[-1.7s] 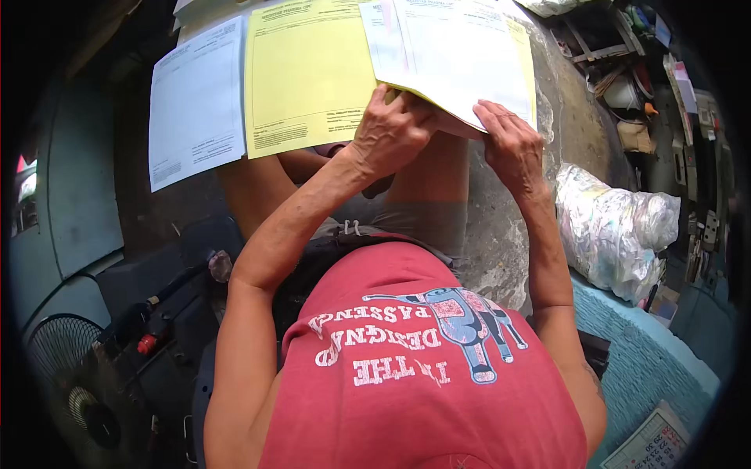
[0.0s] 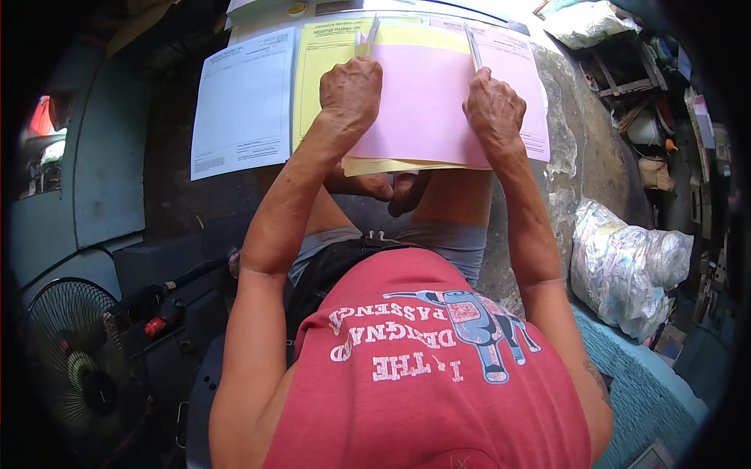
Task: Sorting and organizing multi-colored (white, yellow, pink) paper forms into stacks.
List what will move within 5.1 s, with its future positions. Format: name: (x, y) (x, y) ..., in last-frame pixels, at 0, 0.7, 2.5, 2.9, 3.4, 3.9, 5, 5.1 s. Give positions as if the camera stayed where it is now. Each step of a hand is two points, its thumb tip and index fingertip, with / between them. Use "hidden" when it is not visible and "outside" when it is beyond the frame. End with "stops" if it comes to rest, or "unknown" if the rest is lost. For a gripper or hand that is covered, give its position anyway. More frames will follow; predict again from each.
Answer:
thick stack of collated forms: (420, 103) (404, 66) (366, 39) (366, 38) (371, 41) (379, 36) (376, 79) (377, 78)
left hand: (370, 80)/(360, 75) (315, 60)/(299, 40) (268, 60)/(213, 17) (268, 30)/outside (291, 33)/(276, 10) (310, 40)/(305, 27) (321, 82)/(320, 70) (322, 86)/(318, 66)
right hand: (473, 84)/(487, 82) (490, 84)/(503, 66) (468, 53)/(514, 13) (479, 39)/outside (463, 37)/(464, 27) (459, 45)/(470, 29) (410, 72)/(428, 57) (413, 62)/(436, 52)

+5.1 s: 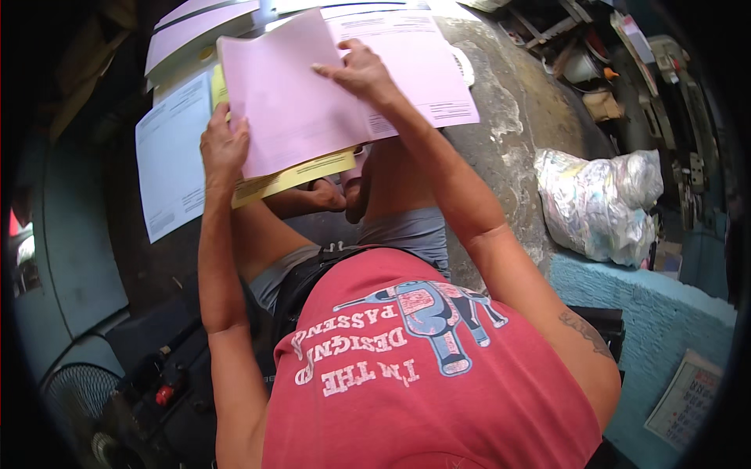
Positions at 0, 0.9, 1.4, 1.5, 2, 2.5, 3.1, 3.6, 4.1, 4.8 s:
thick stack of collated forms: (291, 96) (265, 85) (268, 86) (268, 86) (261, 93) (286, 115) (301, 109) (262, 87) (257, 66) (198, 13)
left hand: (243, 119)/(235, 101) (158, 75)/(175, 70) (185, 60)/(169, 59) (179, 56)/(163, 61) (189, 81)/(181, 79) (230, 104)/(233, 114) (236, 94)/(233, 96) (178, 113)/(171, 102) (202, 107)/(193, 99) (163, 66)/(144, 59)
right hand: (320, 70)/(342, 53) outside (325, 8)/outside (326, 14)/outside (326, 68)/(332, 48) (358, 86)/(347, 66) (349, 54)/(345, 46) (345, 55)/(344, 39) (338, 73)/(334, 61) outside

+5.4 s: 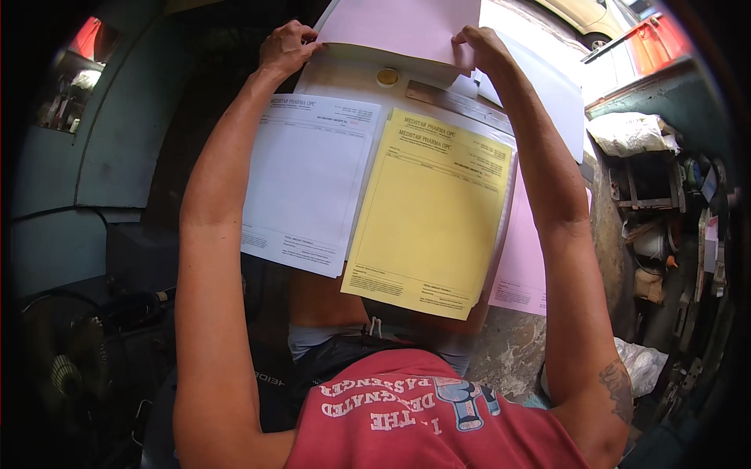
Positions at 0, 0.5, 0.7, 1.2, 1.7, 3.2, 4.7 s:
long metal ruler: (453, 50) (453, 50) (453, 50) (530, 47) (418, 45) hidden hidden
left hand: (322, 44)/(315, 36) (323, 42)/(315, 33) (323, 43)/(323, 26) (321, 52)/(341, 40) (296, 117)/(319, 80) (346, 309)/(350, 310) (389, 304)/(403, 293)
right hand: (452, 34)/(451, 37) (458, 30)/(460, 33) (481, 47)/(491, 45) (559, 99)/(565, 91) (483, 66)/(487, 46) (381, 348)/(388, 346) (396, 244)/(368, 232)

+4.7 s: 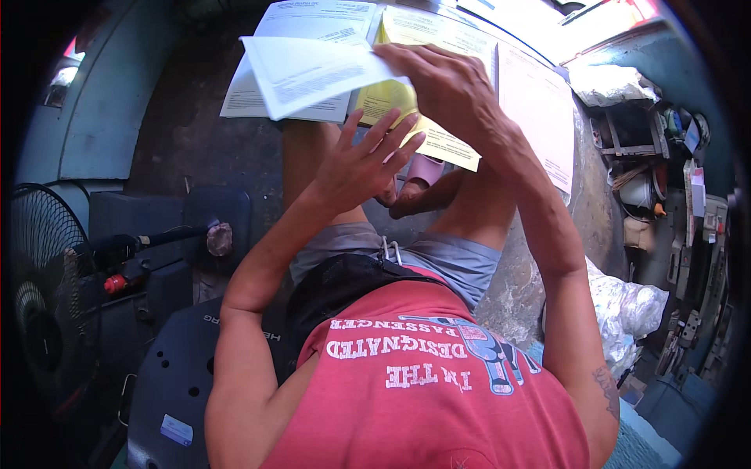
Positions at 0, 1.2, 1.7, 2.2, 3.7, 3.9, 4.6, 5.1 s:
thin bunch of collated forms: (326, 70) (428, 85) (433, 81) (463, 78) (533, 120) (534, 115) (456, 61) (449, 76)
white form sheet: hidden hidden hidden (328, 50) (306, 49) (347, 46) (415, 122) hidden
left hand: (396, 159)/(411, 139) (389, 160)/(401, 142) (393, 140)/(394, 126) (512, 211)/(529, 180) (256, 104)/(265, 92) (332, 107)/(372, 88) (394, 162)/(398, 149) (506, 208)/(517, 192)
right hand: (404, 73)/(381, 48) (434, 152)/(437, 130) (433, 138)/(440, 129) (510, 118)/(506, 97) (542, 186)/(543, 168) (557, 171)/(557, 162) (461, 111)/(454, 107) (484, 106)/(484, 90)

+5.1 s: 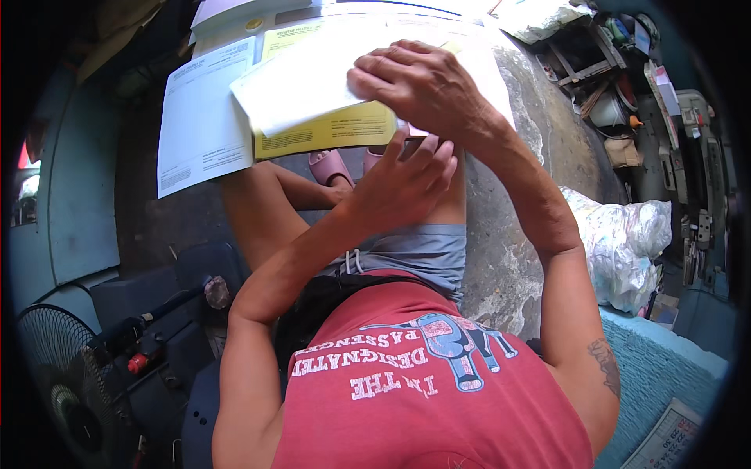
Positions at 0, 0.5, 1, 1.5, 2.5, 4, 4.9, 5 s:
thin bunch of collated forms: (323, 80) (444, 78) (445, 74) (454, 69) (343, 28) (449, 78) (445, 72) (447, 72)
white form sheet: (205, 117) (205, 117) (205, 117) (202, 111) (322, 102) hidden hidden hidden
white form sheet: hidden hidden hidden hidden (204, 122) (204, 122) (209, 92) (239, 88)
left hand: (441, 183)/(446, 162) (436, 150)/(442, 142) (246, 166)/(223, 136) (185, 168)/(182, 158) (314, 161)/(318, 148) (414, 142)/(417, 123) (219, 134)/(221, 116) (262, 125)/(280, 99)
right hand: (373, 91)/(363, 76) (490, 132)/(479, 118) (502, 129)/(486, 108) (506, 109)/(503, 102) (391, 67)/(379, 58) (486, 139)/(478, 122) (496, 131)/(481, 113) (495, 129)/(482, 112)

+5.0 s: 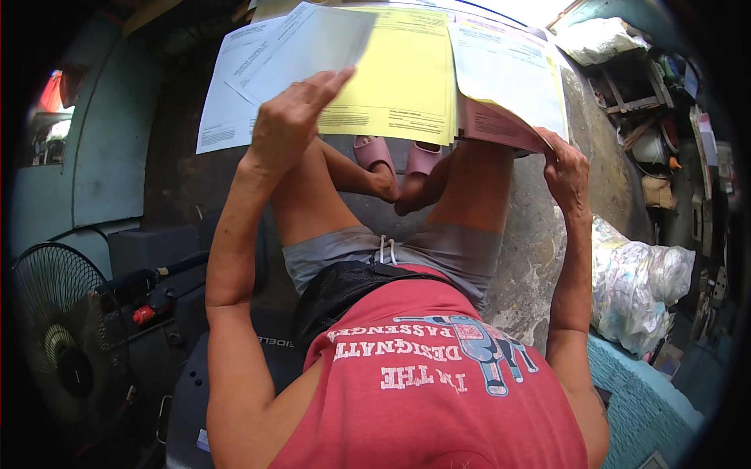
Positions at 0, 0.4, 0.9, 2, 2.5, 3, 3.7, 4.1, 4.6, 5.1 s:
thin bunch of collated forms: (510, 80) (517, 84) (431, 25) (441, 62) (512, 84) (510, 81) (512, 85) (518, 81) (380, 69) (379, 50)
white form sheet: (303, 56) (385, 62) (386, 85) hidden hidden hidden hidden hidden hidden hidden
white form sheet: hidden (260, 81) (260, 81) (260, 81) (260, 81) (260, 81) (341, 49) (377, 76) (369, 116) hidden
left hand: (321, 97)/(345, 74) (371, 130)/(396, 121) (361, 141)/(364, 135) (486, 158)/(505, 131) (491, 151)/(498, 143) (247, 150)/(238, 122) (324, 104)/(361, 87) (355, 144)/(359, 133) (352, 145)/(357, 136) (445, 167)/(455, 152)
right hand: (548, 145)/(539, 127) (561, 130)/(554, 116) (470, 79)/(459, 68) (505, 78)/(492, 66) (537, 160)/(533, 138) (554, 150)/(542, 132) (553, 149)/(542, 129) (563, 115)/(558, 101) (415, 99)/(414, 94) (423, 84)/(416, 74)

